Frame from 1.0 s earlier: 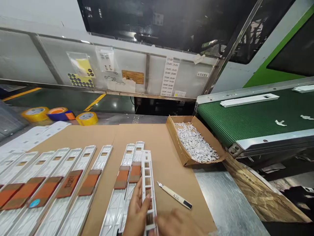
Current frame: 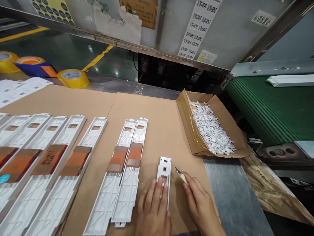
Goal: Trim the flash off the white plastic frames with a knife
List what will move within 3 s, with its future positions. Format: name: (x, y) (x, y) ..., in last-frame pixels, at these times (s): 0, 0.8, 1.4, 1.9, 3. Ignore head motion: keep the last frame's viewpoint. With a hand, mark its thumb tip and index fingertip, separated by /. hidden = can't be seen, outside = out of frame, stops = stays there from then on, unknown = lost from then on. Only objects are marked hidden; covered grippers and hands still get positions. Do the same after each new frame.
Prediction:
craft knife with cream handle: (184, 178) (172, 175) (172, 176) (173, 174) (184, 156)
left hand: (162, 205)/(167, 184) (168, 208)/(169, 189) (168, 207)/(169, 189) (167, 206)/(168, 190) (170, 205)/(168, 189)
right hand: (186, 185)/(181, 174) (178, 178)/(175, 177) (178, 179)/(175, 177) (175, 175)/(177, 175) (177, 165)/(178, 165)

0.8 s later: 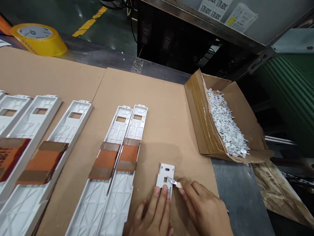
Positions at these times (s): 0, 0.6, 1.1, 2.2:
craft knife with cream handle: (178, 184) (177, 183) (178, 182) (194, 160)
right hand: (185, 190)/(179, 183) (184, 188)/(179, 182) (182, 185)/(181, 180) (182, 168)/(183, 168)

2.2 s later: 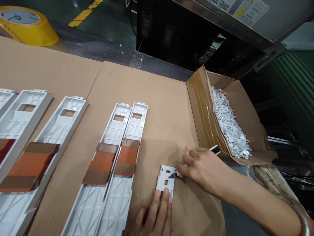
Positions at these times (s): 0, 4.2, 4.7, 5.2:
craft knife with cream handle: (196, 162) (174, 140) (197, 149) (200, 184)
white plastic frame with many windows: (165, 193) hidden hidden (146, 216)
right hand: (184, 170)/(185, 171) (174, 152)/(177, 162) (184, 157)/(188, 162) (203, 195)/(198, 182)

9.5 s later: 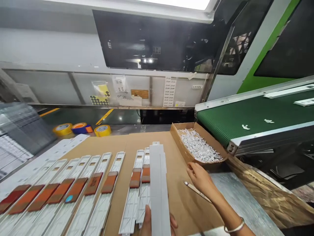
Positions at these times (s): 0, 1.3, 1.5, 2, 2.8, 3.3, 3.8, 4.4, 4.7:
craft knife with cream handle: (198, 191) (171, 214) (171, 213) (170, 208) (177, 217) outside outside outside outside
long white plastic frame with one window: hidden (155, 233) (156, 234) (158, 235) (155, 235) (129, 213) (123, 217) stops
right hand: (188, 168)/(185, 167) (161, 209)/(160, 205) (160, 209)/(157, 206) (163, 206)/(162, 218) (177, 218)/(173, 214) outside outside outside outside

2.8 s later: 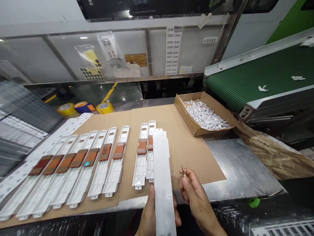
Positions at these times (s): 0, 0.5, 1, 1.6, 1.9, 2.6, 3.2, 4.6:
craft knife with cream handle: (184, 174) (172, 227) (161, 232) (159, 230) (159, 230) (159, 232) (177, 211) (176, 195)
long white plastic frame with one window: (163, 187) (138, 173) (133, 175) (132, 176) (132, 176) (133, 175) (126, 167) (115, 168)
left hand: (154, 183)/(178, 204) (131, 156)/(142, 149) (125, 160)/(134, 151) (124, 161)/(133, 151) (124, 161)/(132, 152) (126, 161)/(134, 151) (128, 165)/(131, 158) (130, 167)/(125, 165)
right hand: (183, 175)/(180, 172) (175, 225)/outside (163, 230)/outside (160, 229)/outside (159, 228)/outside (159, 229)/outside (180, 220)/(171, 203) (182, 208)/(179, 187)

